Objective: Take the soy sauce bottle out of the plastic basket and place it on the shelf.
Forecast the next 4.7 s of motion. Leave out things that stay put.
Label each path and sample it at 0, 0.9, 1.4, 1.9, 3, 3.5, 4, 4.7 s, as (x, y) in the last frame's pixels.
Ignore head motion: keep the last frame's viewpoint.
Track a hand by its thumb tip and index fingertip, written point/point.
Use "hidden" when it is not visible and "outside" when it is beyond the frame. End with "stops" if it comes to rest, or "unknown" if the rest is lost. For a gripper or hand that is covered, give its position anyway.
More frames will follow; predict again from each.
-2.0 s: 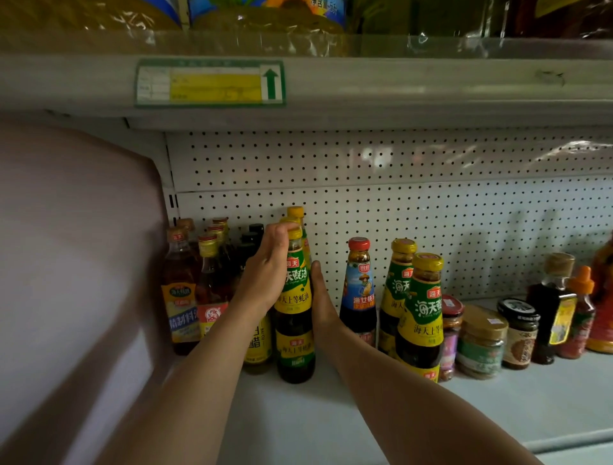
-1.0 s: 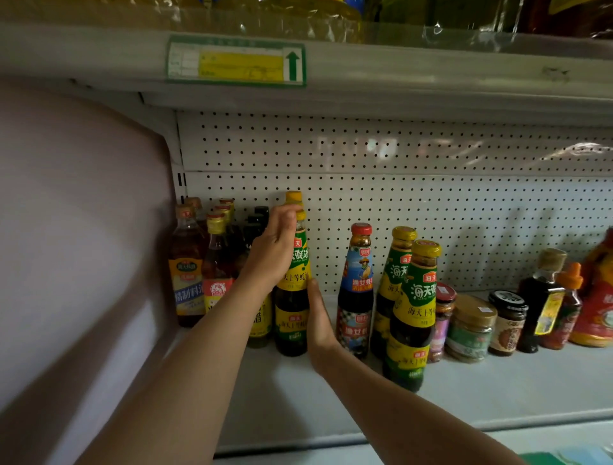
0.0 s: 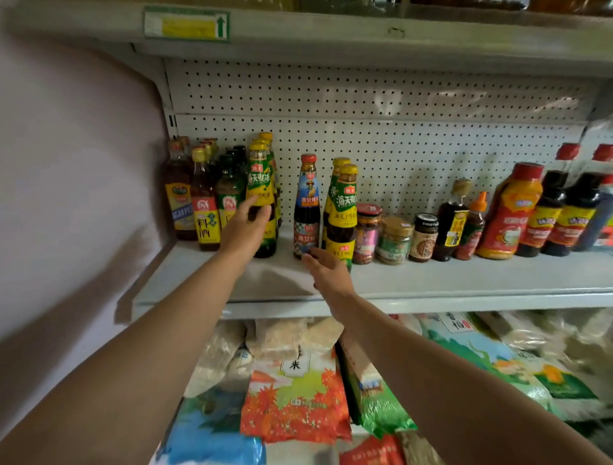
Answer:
red-capped blue-label sauce bottle: hidden outside outside outside outside outside (420, 349) (308, 236)
left hand: (267, 204)/(257, 194) outside outside outside outside (404, 444)/(397, 443) (439, 320)/(415, 305) (317, 214)/(306, 200)
right hand: (304, 256)/(309, 250) outside outside outside outside outside (417, 410)/(412, 378) (297, 275)/(320, 260)

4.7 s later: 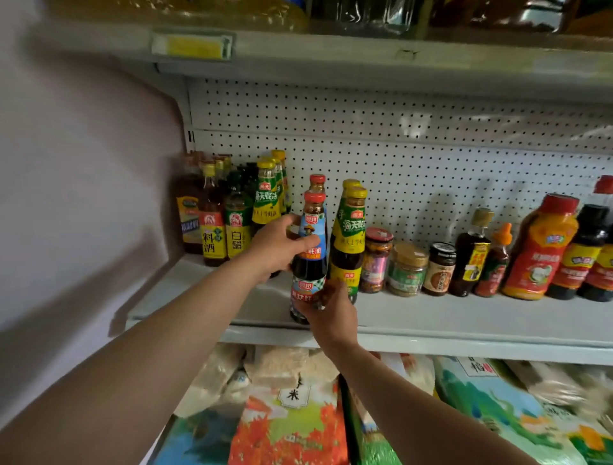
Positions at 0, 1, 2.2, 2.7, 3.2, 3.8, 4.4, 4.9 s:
red-capped blue-label sauce bottle: (317, 225) (317, 225) (317, 225) (317, 225) (315, 228) (303, 229) (303, 228) hidden
red-capped blue-label sauce bottle: (308, 259) (309, 242) (298, 240) stops
left hand: (318, 237)/(309, 221) (322, 201)/(321, 194) (317, 187)/(323, 184) (309, 186)/(317, 188) (310, 187)/(318, 193) (308, 186)/(316, 195) (306, 182)/(305, 171) (301, 177)/(310, 173)
right hand: (295, 300)/(320, 285) (321, 228)/(326, 225) (310, 230)/(316, 225) (298, 233)/(313, 226) (294, 229)/(307, 227) (280, 242)/(293, 235) (290, 260)/(300, 249) (290, 270)/(304, 255)

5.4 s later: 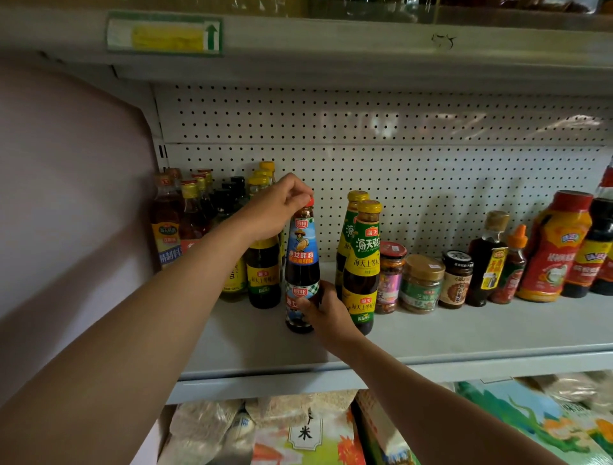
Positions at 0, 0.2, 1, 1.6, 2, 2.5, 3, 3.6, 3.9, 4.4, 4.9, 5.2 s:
red-capped blue-label sauce bottle: (302, 266) (302, 267) (300, 254) (297, 243) (295, 238) (297, 233) stops
left hand: (308, 194)/(312, 195) (310, 198)/(311, 196) (307, 200)/(309, 190) (301, 193)/(304, 184) (300, 191)/(303, 182) (302, 186)/(305, 177) (302, 185)/(306, 177) (317, 180)/(312, 152) (317, 189)/(295, 161) (464, 433)/(432, 406) outside outside
right hand: (297, 298)/(308, 283) (297, 300)/(309, 284) (300, 286)/(308, 268) (296, 273)/(305, 258) (295, 269)/(299, 254) (294, 258)/(294, 246) (293, 260)/(297, 248) (294, 263)/(295, 261) (342, 296)/(339, 298) (482, 417)/(472, 378) outside outside

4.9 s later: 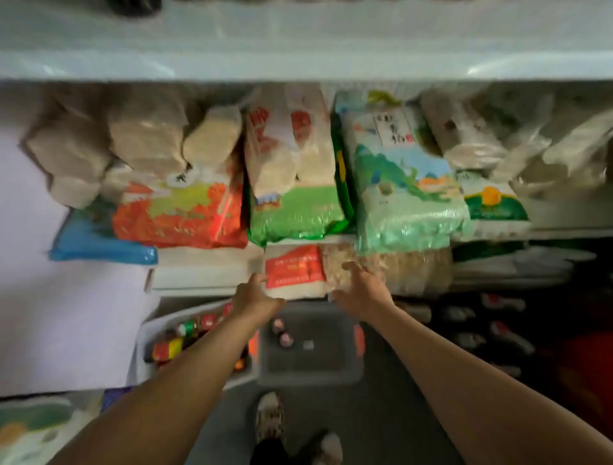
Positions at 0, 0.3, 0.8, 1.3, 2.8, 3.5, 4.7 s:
red-capped blue-label sauce bottle: (285, 339) (285, 339) (285, 339) (287, 342) outside outside outside
left hand: (287, 301)/(269, 280) (290, 330)/(278, 318) (293, 350)/(279, 335) (291, 338)/(285, 334) unknown
right hand: (333, 292)/(343, 267) (337, 338)/(350, 325) (308, 363)/(312, 365) (318, 358)/(320, 362) outside outside outside

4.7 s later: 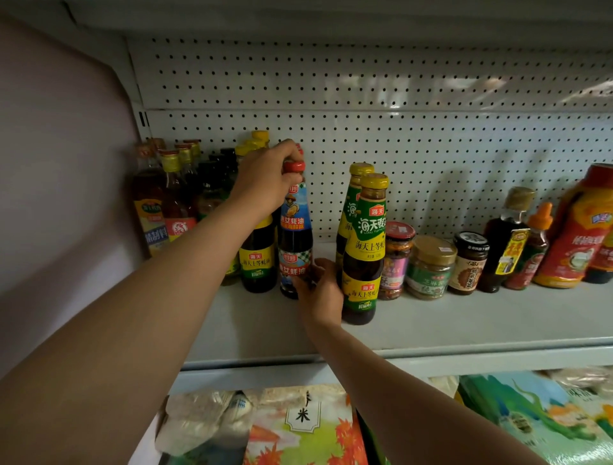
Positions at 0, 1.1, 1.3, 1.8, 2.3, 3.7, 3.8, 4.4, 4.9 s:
left hand: (301, 175)/(301, 161) (290, 162)/(296, 145) (297, 166)/(287, 128) (311, 292)/(282, 285) outside/(404, 461) outside outside outside (504, 410)/(472, 401)
right hand: (295, 277)/(311, 264) (294, 263)/(308, 267) (301, 270)/(311, 279) (373, 333)/(374, 338) outside/(471, 447) outside outside outside outside

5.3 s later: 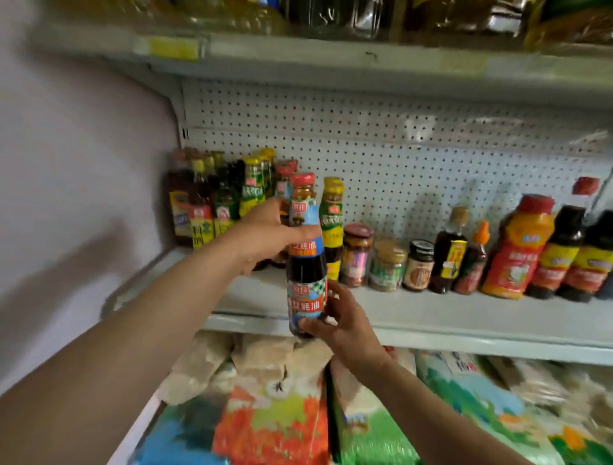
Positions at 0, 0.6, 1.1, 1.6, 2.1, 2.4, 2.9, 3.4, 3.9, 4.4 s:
red-capped blue-label sauce bottle: (306, 257) (272, 231) (277, 225) stops
yellow-capped green-label sauce bottle: (331, 242) (331, 242) (331, 242) (331, 242) (325, 243) (326, 243) (325, 245) (317, 239) (315, 238) (314, 234)
left hand: (321, 231)/(313, 207) (285, 212)/(274, 197) (289, 209)/(278, 195) (287, 208)/(270, 198) (336, 205)/(326, 187) (335, 185)/(322, 166) (339, 171)/(336, 172) (338, 187)/(331, 171) (327, 203)/(330, 170) (320, 205)/(326, 173)
right hand: (302, 325)/(313, 292) (267, 276)/(282, 261) (271, 266)/(286, 253) (275, 273)/(278, 273) (336, 257)/(345, 244) (326, 256)/(327, 240) (322, 265)/(326, 247) (316, 260)/(320, 243) (310, 265)/(315, 251) (309, 258)/(316, 243)

